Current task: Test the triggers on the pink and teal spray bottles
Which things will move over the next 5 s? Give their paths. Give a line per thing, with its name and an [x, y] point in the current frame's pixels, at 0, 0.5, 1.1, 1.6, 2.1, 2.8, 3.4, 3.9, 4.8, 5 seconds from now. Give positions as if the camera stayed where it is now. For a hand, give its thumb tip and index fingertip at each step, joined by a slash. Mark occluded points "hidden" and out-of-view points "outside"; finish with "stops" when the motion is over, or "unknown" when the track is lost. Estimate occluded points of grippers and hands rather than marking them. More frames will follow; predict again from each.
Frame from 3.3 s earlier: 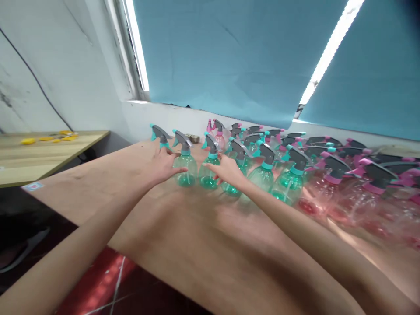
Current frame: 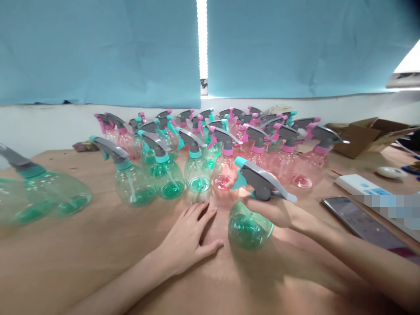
right hand: [246, 200]/[235, 189] [245, 201]/[225, 180] [243, 201]/[228, 182] [242, 198]/[227, 184] [241, 197]/[232, 189] [243, 199]/[232, 193] [244, 200]/[231, 197] [242, 197]/[232, 198] [234, 197]/[232, 198] [234, 197]/[231, 199]

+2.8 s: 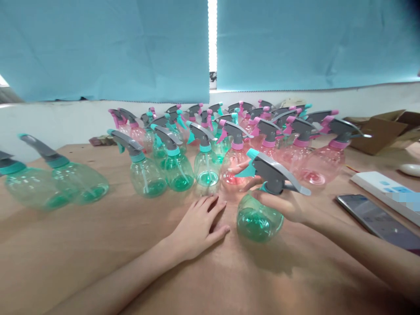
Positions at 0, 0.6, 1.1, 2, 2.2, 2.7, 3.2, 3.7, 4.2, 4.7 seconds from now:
right hand: [255, 190]/[244, 185] [256, 191]/[243, 188] [254, 188]/[244, 189] [246, 188]/[243, 190] [245, 188]/[242, 190] [254, 191]/[242, 190] [253, 191]/[235, 184] [258, 191]/[257, 197] [247, 189]/[233, 178] [242, 187]/[232, 184]

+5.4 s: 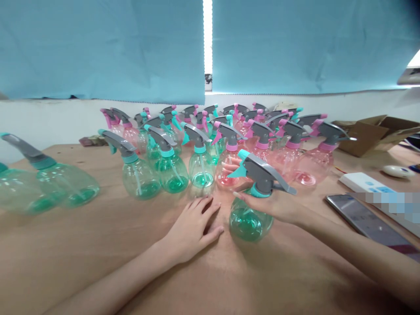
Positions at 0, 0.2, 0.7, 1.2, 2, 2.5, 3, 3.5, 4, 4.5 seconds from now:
teal spray bottle with grey head: [253, 210] [252, 210] [253, 210] [255, 210] [258, 209] [259, 208] [262, 208] [263, 209] [263, 210] [258, 212]
right hand: [234, 191]/[230, 188] [236, 191]/[237, 192] [238, 191]/[236, 193] [246, 193]/[240, 191] [244, 195]/[227, 176] [243, 195]/[226, 174] [243, 191]/[228, 174] [247, 195]/[231, 183] [249, 194]/[242, 192] [241, 192]/[235, 191]

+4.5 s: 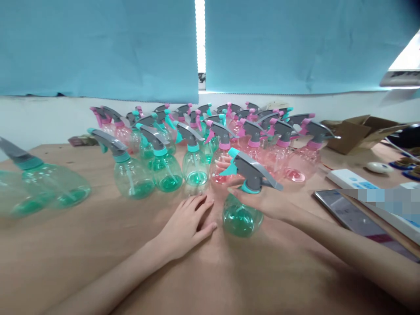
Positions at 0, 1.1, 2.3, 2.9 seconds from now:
teal spray bottle with grey head: [244, 207] hidden [97, 182] [96, 177]
teal spray bottle with grey head: [133, 173] [133, 173] [131, 184] [183, 220]
right hand: [232, 190]/[226, 189] [52, 214]/[67, 179] [108, 160]/[109, 145] [151, 216]/[153, 187]

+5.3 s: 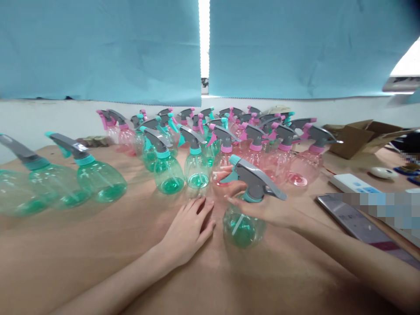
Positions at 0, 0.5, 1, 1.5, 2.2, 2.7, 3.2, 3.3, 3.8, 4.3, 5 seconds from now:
right hand: [233, 199]/[225, 185] [230, 199]/[230, 196] [231, 200]/[221, 194] [232, 199]/[226, 198] [238, 199]/[233, 193] [230, 197]/[218, 183] [231, 198]/[225, 189] [232, 198]/[226, 192] stops

